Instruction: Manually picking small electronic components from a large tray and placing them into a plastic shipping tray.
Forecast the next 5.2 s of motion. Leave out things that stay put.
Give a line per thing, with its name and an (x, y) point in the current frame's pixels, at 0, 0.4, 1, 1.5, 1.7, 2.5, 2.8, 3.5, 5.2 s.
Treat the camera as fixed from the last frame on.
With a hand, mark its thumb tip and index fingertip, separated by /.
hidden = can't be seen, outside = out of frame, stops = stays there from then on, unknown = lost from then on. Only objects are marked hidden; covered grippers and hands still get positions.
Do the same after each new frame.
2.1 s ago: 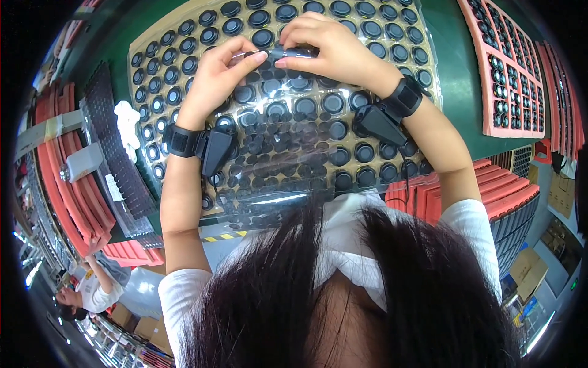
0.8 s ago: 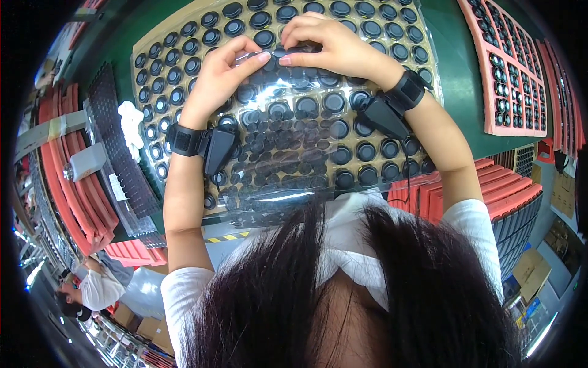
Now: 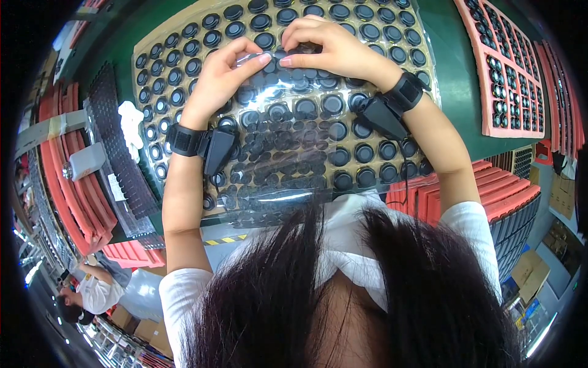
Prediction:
clear plastic sheet of black round stickers: (278, 143) (278, 144) (278, 145) (286, 145) (284, 143) (287, 142) stops

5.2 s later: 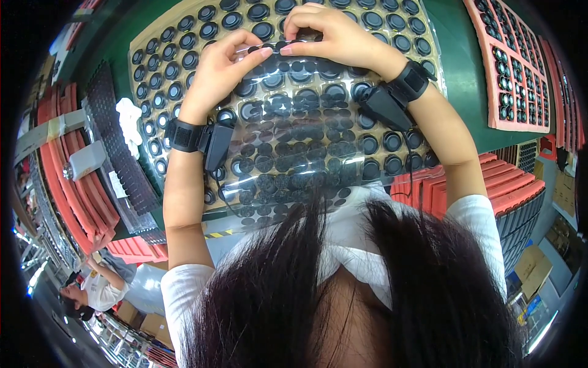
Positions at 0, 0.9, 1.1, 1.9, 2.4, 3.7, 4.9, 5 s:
clear plastic sheet of black round stickers: (292, 136) (293, 135) (295, 135) (298, 135) (304, 132) (304, 135) (295, 134) (295, 134)

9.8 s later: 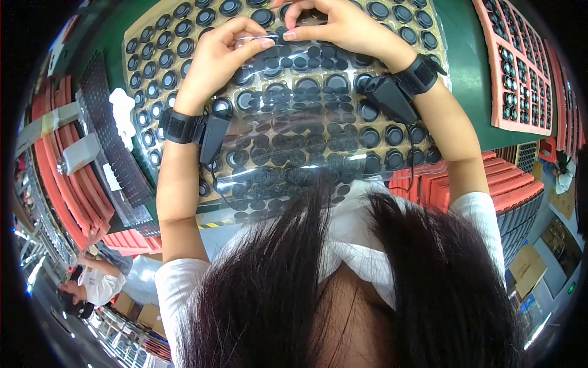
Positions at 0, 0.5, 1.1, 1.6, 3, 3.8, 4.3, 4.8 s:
left hand: (268, 44)/(265, 36) (269, 44)/(266, 38) (263, 43)/(261, 41) (255, 43)/(252, 44) (265, 42)/(262, 43) (263, 41)/(262, 44) (261, 41)/(264, 46) (269, 43)/(268, 51)
right hand: (290, 36)/(275, 11) (289, 36)/(277, 17) (290, 36)/(283, 24) (293, 37)/(291, 27) (285, 43)/(267, 5) (289, 28)/(269, 6) (285, 33)/(268, 10) (305, 18)/outside

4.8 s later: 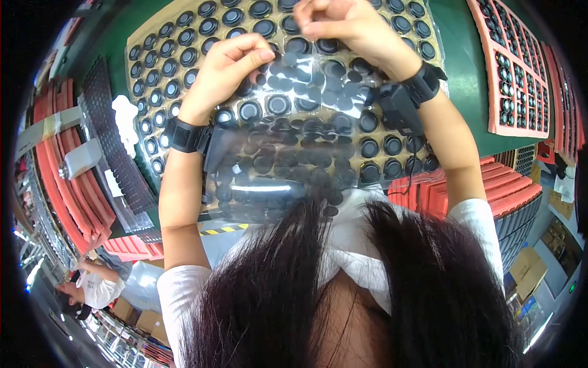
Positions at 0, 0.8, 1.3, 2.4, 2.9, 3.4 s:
small black round sticker: hidden (286, 56) (284, 64) outside stops
right hand: (307, 31)/outside (291, 55)/(267, 25) (289, 70)/(266, 39) outside outside outside

